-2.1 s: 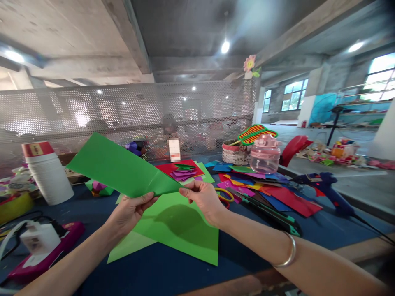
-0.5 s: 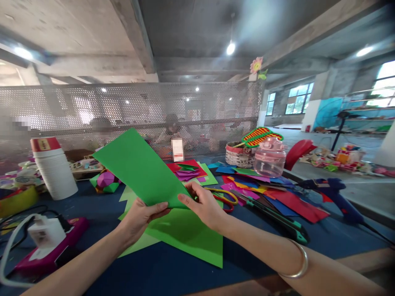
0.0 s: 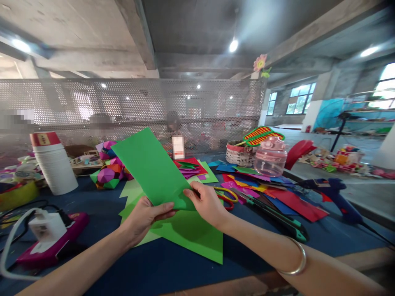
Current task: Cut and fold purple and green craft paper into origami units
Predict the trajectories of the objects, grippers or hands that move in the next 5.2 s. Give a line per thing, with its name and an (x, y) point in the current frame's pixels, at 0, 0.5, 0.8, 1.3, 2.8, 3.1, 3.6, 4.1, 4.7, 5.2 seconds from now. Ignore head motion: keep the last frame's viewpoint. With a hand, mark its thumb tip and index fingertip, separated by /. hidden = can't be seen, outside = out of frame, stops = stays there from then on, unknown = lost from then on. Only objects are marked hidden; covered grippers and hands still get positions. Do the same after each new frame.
green paper strip: (152, 172) (159, 207) (161, 215) (154, 207) (159, 211) (155, 209) stops
red and yellow scissors: (226, 196) (226, 196) (226, 196) (226, 196) (209, 197) (187, 219) (191, 216) (198, 212) (213, 206) (191, 218)
left hand: (177, 205)/(175, 196) (140, 175)/(129, 162) (170, 217)/(178, 215) (179, 227)/(183, 233) (175, 234)/(180, 227) (171, 244)/(186, 215) (171, 245)/(187, 208) (172, 244)/(186, 201) stops
right hand: (184, 190)/(198, 197) (181, 210)/(196, 212) (183, 215)/(196, 217) (186, 215)/(190, 214) (192, 191)/(194, 186) (171, 213)/(173, 206) (174, 214)/(177, 204) (182, 210)/(185, 202) (197, 205)/(201, 198) (175, 216)/(176, 207)

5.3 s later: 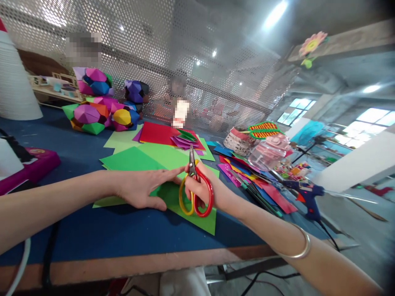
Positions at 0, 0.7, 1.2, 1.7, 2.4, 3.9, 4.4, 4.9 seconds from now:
red and yellow scissors: (196, 186) (218, 184) (226, 184) (232, 182) (200, 186) (175, 190) (211, 184) (233, 183)
left hand: (166, 209)/(190, 168) (167, 203)/(190, 169) (168, 201)/(189, 170) (167, 208)/(190, 169) (167, 208)/(188, 168) (161, 190)/(171, 191) (166, 187)/(189, 166) (167, 186)/(190, 167)
right hand: (184, 182)/(186, 174) (209, 180)/(212, 175) (217, 180)/(219, 175) (220, 173)/(222, 170) (188, 181)/(191, 175) (162, 181)/(168, 176) (201, 179)/(205, 174) (221, 179)/(225, 176)

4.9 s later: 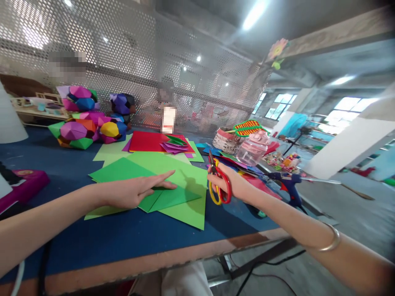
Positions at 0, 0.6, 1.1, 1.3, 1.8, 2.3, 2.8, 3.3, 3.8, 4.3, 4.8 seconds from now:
green paper strip: (143, 177) (143, 180) (148, 134) (147, 127) (126, 123) (110, 116) (128, 131) (154, 151) (156, 141) (164, 133) (166, 143)
left hand: (156, 191)/(177, 171) (153, 191)/(174, 167) (152, 159)/(143, 173) (158, 160)/(149, 172) (153, 158)/(149, 155) (144, 152)/(135, 153) (150, 157)/(141, 160) (154, 166)/(151, 166) (160, 169)/(162, 167) (153, 158)/(162, 165) (161, 174)/(171, 169)
right hand: (207, 178)/(210, 175) (172, 204)/(176, 183) (168, 160)/(173, 160) (172, 157)/(175, 157) (173, 163)/(177, 162) (178, 160)/(181, 166) (185, 154)/(185, 162) (181, 165)/(174, 153) (180, 170)/(174, 172) (177, 163)/(179, 162) (175, 163)/(180, 163)

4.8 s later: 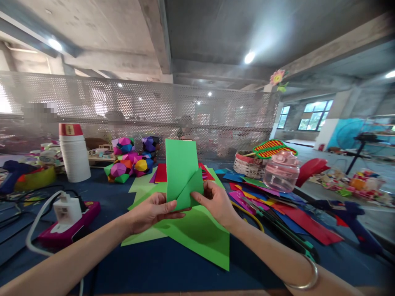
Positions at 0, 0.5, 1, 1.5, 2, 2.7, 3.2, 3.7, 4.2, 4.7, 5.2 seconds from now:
green paper strip: (183, 174) (178, 173) (179, 172) (182, 175) (182, 215) (176, 216) (167, 214) stops
red and yellow scissors: (247, 215) (247, 215) (247, 215) (247, 215) (247, 215) (236, 219) (236, 217) (210, 203) (184, 220) (208, 204) (188, 217)
left hand: (179, 203)/(189, 199) (179, 202)/(185, 197) (180, 201)/(184, 201) (184, 206)/(174, 219) (179, 206)/(178, 209) (187, 234)/(196, 217) (187, 243)/(193, 217) (186, 250)/(193, 218) (186, 252)/(194, 218) (186, 251)/(193, 217) (186, 251)/(192, 215)
right hand: (192, 193)/(197, 193) (190, 193)/(197, 201) (190, 193)/(201, 202) (190, 194)/(197, 197) (195, 222)/(199, 215) (226, 209)/(225, 205) (243, 222)/(238, 210) (207, 204)/(211, 199) (179, 213)/(184, 208) (202, 201)/(202, 194) (182, 212)/(185, 206)

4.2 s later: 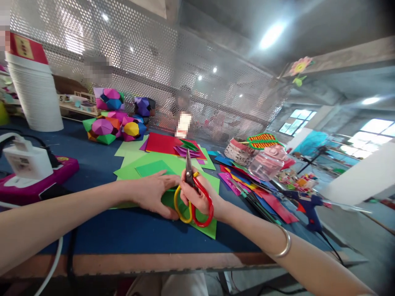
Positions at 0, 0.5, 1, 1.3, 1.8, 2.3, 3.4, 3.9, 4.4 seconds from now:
red and yellow scissors: (193, 195) (211, 181) (199, 191) (206, 181) (212, 177) (206, 183) (188, 200) (193, 196) (203, 190)
left hand: (177, 220)/(187, 191) (177, 219)/(185, 190) (177, 219)/(185, 188) (177, 219)/(185, 191) (177, 219)/(185, 190) (177, 200)/(188, 191) (168, 196)/(177, 200) (169, 197)/(179, 203) (177, 200)/(186, 192)
right hand: (177, 185)/(182, 181) (198, 176)/(199, 170) (180, 184)/(184, 179) (193, 175)/(195, 170) (200, 170)/(202, 167) (197, 173)/(199, 173) (171, 189)/(174, 187) (178, 184)/(180, 184) (189, 180)/(191, 179)

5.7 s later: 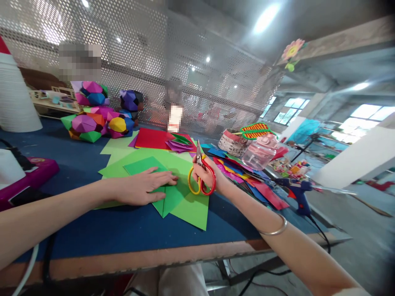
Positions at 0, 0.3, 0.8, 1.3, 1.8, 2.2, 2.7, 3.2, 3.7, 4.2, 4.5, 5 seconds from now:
green paper strip: (156, 183) (156, 183) (156, 183) (156, 183) (157, 183) (166, 186) (164, 183) (171, 189) (170, 194) (171, 194) (176, 192) (176, 191)
red and yellow scissors: (201, 172) (177, 194) (201, 173) (213, 176) (214, 176) (214, 176) (210, 180) (214, 182) stops
black and green utility knife: (255, 198) (255, 198) (255, 198) (255, 198) (255, 198) (255, 198) (251, 195) (249, 193) (224, 212) (225, 222) (225, 227) (223, 229)
left hand: (167, 195)/(179, 186) (166, 194)/(175, 193) (167, 195)/(179, 185) (167, 196)/(180, 186) (162, 196)/(175, 171) (161, 194)/(170, 165) (162, 192)/(171, 176) (173, 206)/(178, 172) (175, 195)/(181, 191) (177, 200)/(184, 191) (178, 208)/(199, 198) (182, 212)/(199, 200)
right hand: (191, 165)/(195, 162) (165, 182)/(170, 177) (192, 165)/(195, 163) (206, 175)/(207, 171) (164, 197)/(171, 172) (170, 192)/(176, 161) (210, 178)/(204, 171) (246, 196)/(243, 184) (229, 221)/(218, 201) (231, 229)/(212, 211) (237, 234)/(213, 215) (228, 238)/(202, 219)

